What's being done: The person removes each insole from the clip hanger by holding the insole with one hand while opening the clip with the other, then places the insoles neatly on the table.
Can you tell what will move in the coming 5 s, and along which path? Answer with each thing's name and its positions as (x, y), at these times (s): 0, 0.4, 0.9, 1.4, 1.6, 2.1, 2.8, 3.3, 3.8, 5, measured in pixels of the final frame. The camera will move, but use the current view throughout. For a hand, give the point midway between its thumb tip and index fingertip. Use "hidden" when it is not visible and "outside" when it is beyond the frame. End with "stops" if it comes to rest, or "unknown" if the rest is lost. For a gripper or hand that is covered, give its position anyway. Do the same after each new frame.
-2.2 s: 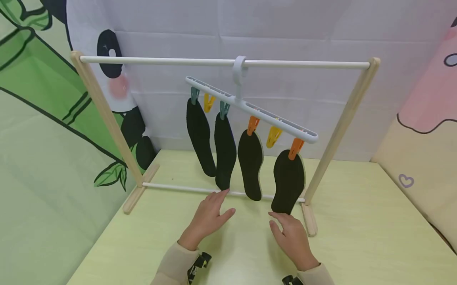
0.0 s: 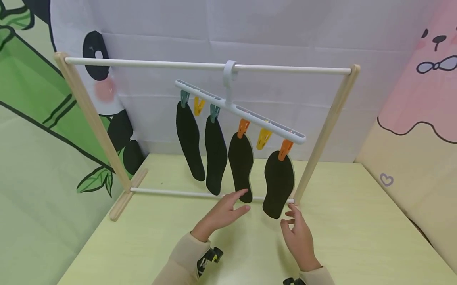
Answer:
black insole: (278, 184) (278, 184) (274, 186) (274, 188) (274, 190) (274, 191) (271, 193) (269, 195) stops
right hand: (279, 210) (275, 213) (269, 214) (265, 214) (265, 215) (266, 217) (263, 219) (262, 220) (260, 222) (260, 224)

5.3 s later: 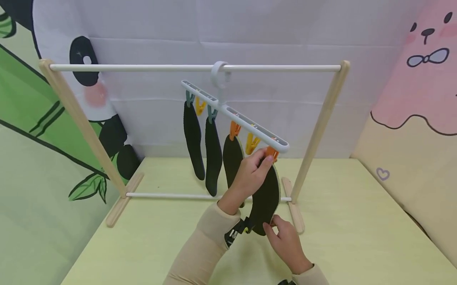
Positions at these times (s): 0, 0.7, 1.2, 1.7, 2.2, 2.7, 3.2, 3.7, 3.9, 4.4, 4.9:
black insole: (266, 197) (266, 198) (265, 199) (263, 199) (259, 196) stops
white clip hanger with colored pegs: (224, 109) (223, 109) (224, 109) (221, 110) (209, 110) (204, 110) (200, 109) (201, 109) stops
left hand: (267, 157) (266, 157) (265, 154) (262, 151) (254, 144) (250, 142) (248, 143) (252, 144) stops
right hand: (258, 224) (253, 221) (253, 220) stops

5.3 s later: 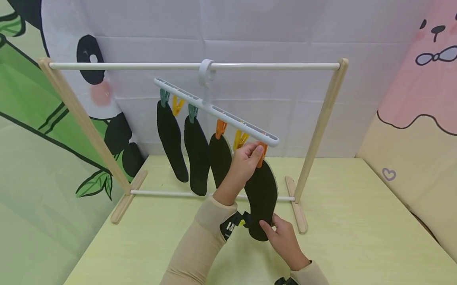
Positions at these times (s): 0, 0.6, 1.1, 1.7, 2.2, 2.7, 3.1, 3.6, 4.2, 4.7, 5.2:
right hand: (253, 220) (255, 209) (255, 199) (254, 199) (254, 199) (255, 199) stops

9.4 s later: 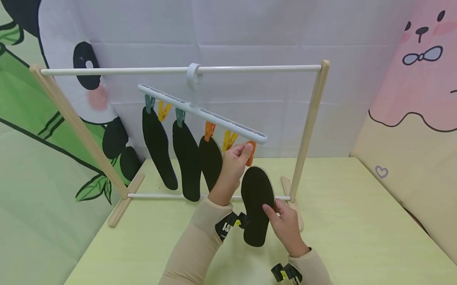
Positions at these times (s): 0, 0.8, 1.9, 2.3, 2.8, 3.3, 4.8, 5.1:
black insole: (257, 205) (260, 205) (264, 204) (266, 203) (270, 203) stops
right hand: (256, 206) (259, 205) (263, 205) (267, 205) (269, 203) (271, 202) stops

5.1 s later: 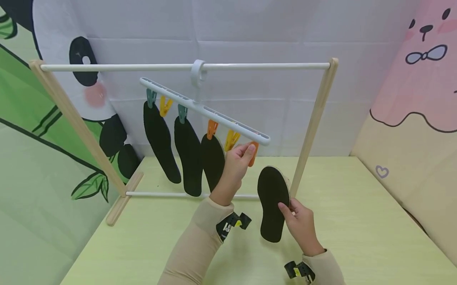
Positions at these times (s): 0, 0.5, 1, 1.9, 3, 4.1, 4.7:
black insole: (273, 203) (276, 203) (277, 203) (273, 203) (278, 203) (284, 204) (287, 205)
right hand: (273, 204) (276, 205) (277, 205) (273, 205) (278, 206) (284, 206) (286, 207)

